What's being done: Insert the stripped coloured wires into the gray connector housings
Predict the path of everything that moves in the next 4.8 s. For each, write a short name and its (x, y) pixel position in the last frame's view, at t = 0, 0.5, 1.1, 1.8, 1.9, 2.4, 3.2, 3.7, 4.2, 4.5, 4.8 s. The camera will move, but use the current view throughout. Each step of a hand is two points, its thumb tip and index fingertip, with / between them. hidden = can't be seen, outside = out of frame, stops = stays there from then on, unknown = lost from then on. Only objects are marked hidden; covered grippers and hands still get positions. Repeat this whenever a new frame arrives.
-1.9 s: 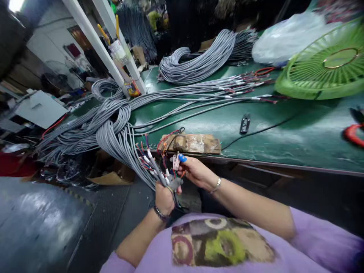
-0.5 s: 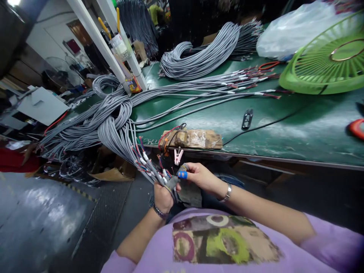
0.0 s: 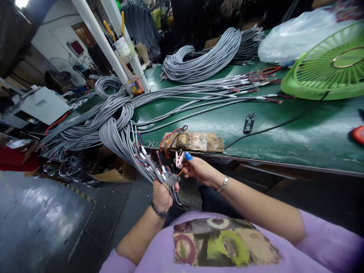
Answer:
bundle of gray cables with coloured wire ends: (151, 170) (159, 166) (152, 168) (157, 165) (155, 166) (162, 172) (150, 170) (154, 167) (157, 168) (152, 169) (155, 167)
left hand: (175, 175)/(175, 181) (182, 174)/(181, 180) (178, 178)/(176, 184) (179, 174)/(177, 181) (178, 176)/(176, 183) (184, 185)/(183, 193) (175, 176)/(176, 181) (180, 175)/(180, 182) (181, 178)/(181, 185) (178, 178)/(177, 184) (179, 175)/(179, 181)
right hand: (184, 153)/(179, 164) (181, 152)/(178, 159) (180, 153)/(177, 160) (183, 150)/(178, 160) (186, 152)/(179, 163) (178, 180)/(182, 181) (184, 155)/(181, 166) (183, 151)/(176, 160) stops

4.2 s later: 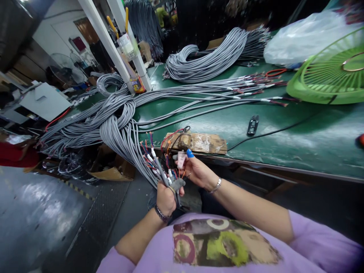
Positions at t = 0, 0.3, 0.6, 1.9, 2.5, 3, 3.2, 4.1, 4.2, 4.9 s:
bundle of gray cables with coloured wire ends: (158, 168) (153, 169) (156, 167) (153, 168) (153, 172) (154, 173) (151, 172) (157, 167) (156, 167) (156, 171)
left hand: (182, 180)/(182, 186) (179, 179)/(178, 185) (181, 176)/(180, 182) (178, 174)/(177, 179) (178, 178)/(179, 188) (180, 181)/(181, 190) (177, 179)/(178, 186) (181, 175)/(181, 181) (181, 175)/(181, 181) (182, 181)/(181, 192)
right hand: (186, 151)/(179, 158) (184, 153)/(179, 161) (184, 151)/(177, 160) (185, 151)/(177, 157) (184, 178)/(182, 178) (181, 180)/(185, 181) (182, 178)/(185, 181) (185, 152)/(178, 159) (184, 152)/(177, 159) (179, 177)/(182, 179)

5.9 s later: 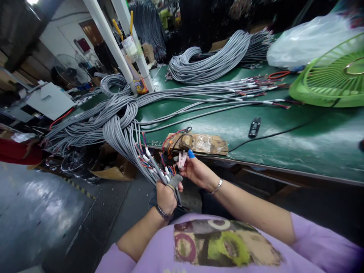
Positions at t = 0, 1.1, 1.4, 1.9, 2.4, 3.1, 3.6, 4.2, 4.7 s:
bundle of gray cables with coloured wire ends: (154, 168) (157, 165) (156, 167) (157, 170) (158, 202) (142, 185) (147, 179) (144, 185) (161, 177)
left hand: (179, 175)/(179, 181) (182, 174)/(182, 181) (183, 178)/(181, 185) (182, 180)/(182, 182) (199, 204)/(194, 197) (158, 185)/(162, 186) (164, 182)/(167, 183) (164, 190)/(167, 189) (188, 188)/(189, 181)
right hand: (188, 150)/(180, 159) (186, 151)/(179, 157) (190, 150)/(181, 159) (192, 160)/(187, 170) (186, 196)/(184, 189) (197, 199)/(194, 194) (197, 201)/(194, 198) (196, 205)/(192, 201) (189, 192)/(189, 194)

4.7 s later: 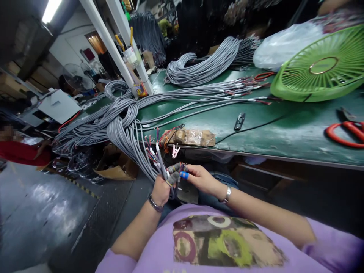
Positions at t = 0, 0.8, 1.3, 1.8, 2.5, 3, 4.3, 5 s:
bundle of gray cables with coloured wire ends: (157, 165) (155, 165) (157, 163) (158, 165) (162, 167) (153, 165) (152, 164) (158, 158)
left hand: (179, 173)/(182, 170) (177, 171)/(176, 176) (179, 172)/(178, 177) (180, 173)/(178, 179) (182, 178)/(181, 183) (176, 172)/(176, 179) (175, 171)/(175, 177) (175, 167)/(173, 170)
right hand: (179, 175)/(181, 179) (179, 169)/(184, 173) (175, 168)/(176, 170) (186, 155)/(189, 163) (173, 172)/(178, 174) (174, 166)/(177, 172) (176, 167)/(179, 171) (179, 147)/(176, 157)

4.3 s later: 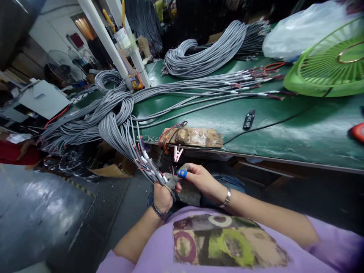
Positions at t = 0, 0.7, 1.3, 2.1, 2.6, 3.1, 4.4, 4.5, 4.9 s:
bundle of gray cables with coloured wire ends: (150, 168) (157, 161) (160, 161) (156, 163) (156, 162) (153, 165) (151, 166) (151, 166) (153, 163)
left hand: (177, 176)/(176, 183) (177, 172)/(175, 175) (179, 170)/(178, 174) (178, 170)/(175, 175) (178, 170)/(175, 173) (180, 173)/(177, 179) (178, 169)/(177, 175) stops
right hand: (178, 173)/(182, 177) (182, 149)/(177, 160) (182, 145)/(175, 154) (182, 147)/(175, 155) (182, 146)/(174, 152) (179, 149)/(175, 155) (183, 148)/(176, 158) (183, 148)/(176, 158) (181, 147)/(176, 153)

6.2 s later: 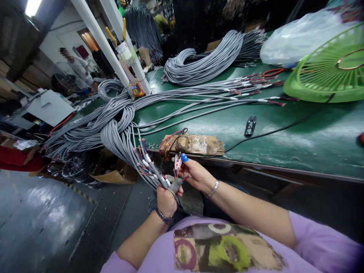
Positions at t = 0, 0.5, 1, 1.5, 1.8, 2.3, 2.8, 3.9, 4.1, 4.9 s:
bundle of gray cables with coloured wire ends: (154, 171) (153, 170) (151, 172) (151, 175) (148, 175) (152, 172) (151, 173) (153, 172) (153, 171) (162, 176)
left hand: (180, 178)/(178, 186) (180, 175)/(177, 182) (179, 178)/(176, 185) (178, 182)/(177, 189) (174, 180)/(175, 188) (178, 176)/(177, 182) (178, 178)/(176, 185) (178, 175)/(178, 183) (177, 176)/(178, 184) (185, 188)/(185, 197)
right hand: (181, 155)/(176, 160) (181, 154)/(176, 162) (182, 155)/(175, 163) (175, 178)/(177, 181) (181, 175)/(181, 180) (180, 154)/(175, 162) (183, 151)/(176, 164) (179, 156)/(176, 160) (180, 156)/(176, 161) (178, 183)/(180, 184)

